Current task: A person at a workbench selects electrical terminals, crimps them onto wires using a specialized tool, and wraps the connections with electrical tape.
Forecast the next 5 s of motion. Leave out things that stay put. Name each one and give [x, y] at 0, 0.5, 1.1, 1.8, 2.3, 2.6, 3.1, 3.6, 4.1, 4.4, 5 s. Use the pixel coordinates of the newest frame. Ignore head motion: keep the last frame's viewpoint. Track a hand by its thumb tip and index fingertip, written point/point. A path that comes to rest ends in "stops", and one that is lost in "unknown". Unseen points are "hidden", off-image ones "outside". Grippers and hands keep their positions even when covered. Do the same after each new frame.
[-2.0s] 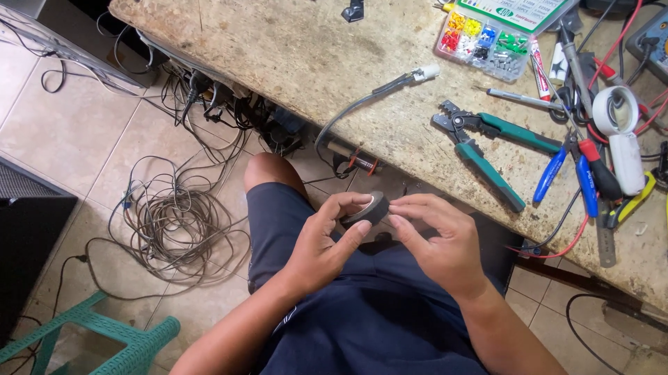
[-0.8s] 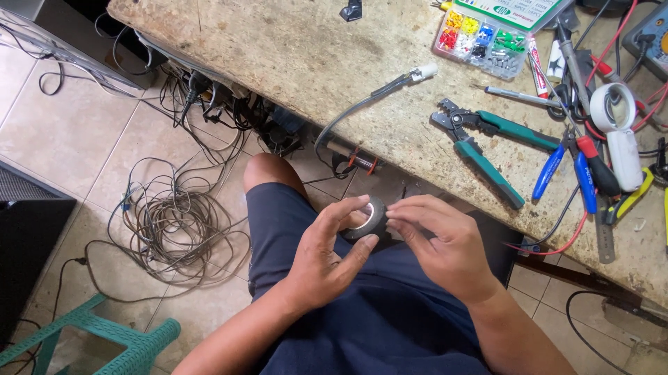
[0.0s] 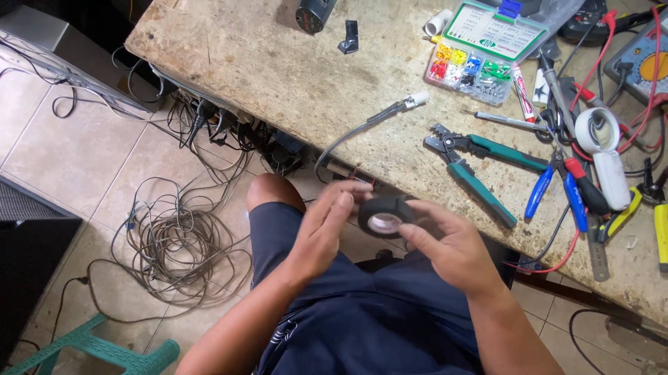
black electrical tape roll: [385, 218] [395, 185] [368, 217] [364, 218] [357, 195] [367, 183] [381, 160] [371, 220] [366, 193] [379, 175] [407, 212]
black cable with white connector: [365, 125] [377, 137] [369, 188] [377, 195] [376, 194] [384, 196] [397, 200] [384, 194] [387, 199] [409, 203] [404, 210]
left hand: [350, 194]/[366, 184] [363, 154]/[368, 141] [354, 193]/[359, 186] [361, 201]/[361, 198] [359, 202]/[362, 193] [372, 204]/[374, 197] [374, 202]/[374, 197] [357, 198]/[361, 189] [371, 202]/[372, 194] [386, 202]/[395, 197] [377, 197]/[376, 184]
right hand: [404, 228]/[402, 205] [394, 190]/[406, 176] [365, 226]/[373, 209] [358, 231]/[371, 208] [393, 185]/[401, 165] [359, 174]/[361, 149] [380, 155]/[399, 127] [376, 247]/[391, 223] [390, 222]/[402, 211] [381, 172]/[387, 143] [399, 243]/[428, 203]

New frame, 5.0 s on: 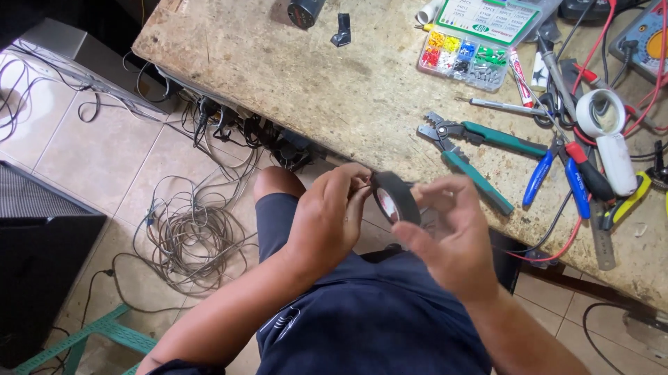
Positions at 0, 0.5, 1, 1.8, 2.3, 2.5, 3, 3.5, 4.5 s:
black electrical tape roll: [396, 200] [377, 232] [379, 219] [409, 260] [383, 308] [381, 258] [398, 89] [407, 94] [390, 167]
black cable with white connector: [391, 197] [390, 203] [402, 244] [388, 267] [380, 280] [390, 240] [404, 103] [408, 133] [409, 151]
left hand: [366, 185]/[364, 173] [378, 211]/[379, 203] [384, 241]/[394, 239] [382, 246]/[390, 226] [374, 284]/[376, 282] [378, 240]/[382, 238] [374, 112]/[393, 101] [379, 141]/[392, 131] [395, 154]/[400, 143]
right hand: [387, 230]/[417, 191] [382, 253]/[391, 240] [388, 217]/[387, 235] [415, 299]/[412, 275] [397, 322]/[393, 312] [400, 279]/[404, 247] [391, 79]/[404, 111] [401, 96]/[406, 106] [400, 131]/[407, 113]

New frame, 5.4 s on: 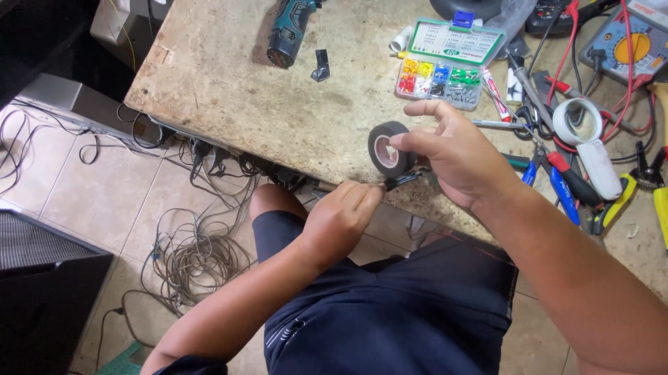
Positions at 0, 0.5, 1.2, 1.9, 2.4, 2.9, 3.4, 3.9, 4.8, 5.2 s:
black electrical tape roll: [391, 149] [395, 198] [379, 208] [389, 215] [391, 164] [406, 159] [415, 196] [417, 206] [398, 150] [421, 182]
black cable with white connector: [397, 181] [377, 175] [388, 181] [391, 192] [404, 181] [379, 171] [393, 173] [398, 191] [371, 163] [402, 166]
left hand: [371, 194]/[377, 185] [370, 182]/[369, 170] [377, 185]/[380, 175] [383, 197]/[387, 187] [388, 186]/[391, 172] [375, 176]/[372, 167] [385, 181]/[392, 167] [408, 195]/[408, 188] [376, 165]/[376, 159] [395, 179]/[395, 163]
right hand: [399, 141]/[407, 110] [394, 226]/[400, 194] [398, 184]/[394, 165] [407, 185]/[400, 180] [387, 161]/[396, 127] [407, 185]/[427, 138] [419, 230]/[418, 202] [386, 158]/[403, 135] [399, 165]/[413, 118] [418, 211]/[423, 187]

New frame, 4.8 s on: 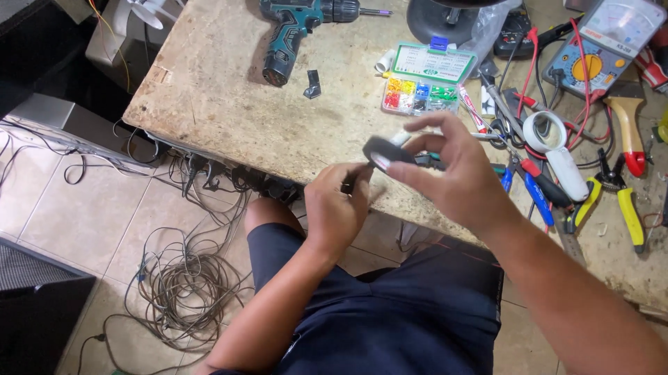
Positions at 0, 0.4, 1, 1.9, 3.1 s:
black electrical tape roll: [388, 156] [409, 186] [406, 184] [426, 232] [411, 199]
black cable with white connector: [363, 170] [391, 172] [416, 209] [402, 197] [392, 192]
left hand: [368, 172]/[367, 166] [386, 184]/[385, 170] [403, 206]/[412, 201] [397, 207]/[387, 217] [400, 207]/[390, 184]
right hand: [389, 169]/[400, 127] [408, 213]/[412, 191] [425, 178]/[394, 198] [425, 260]/[415, 242] [411, 211]/[422, 220]

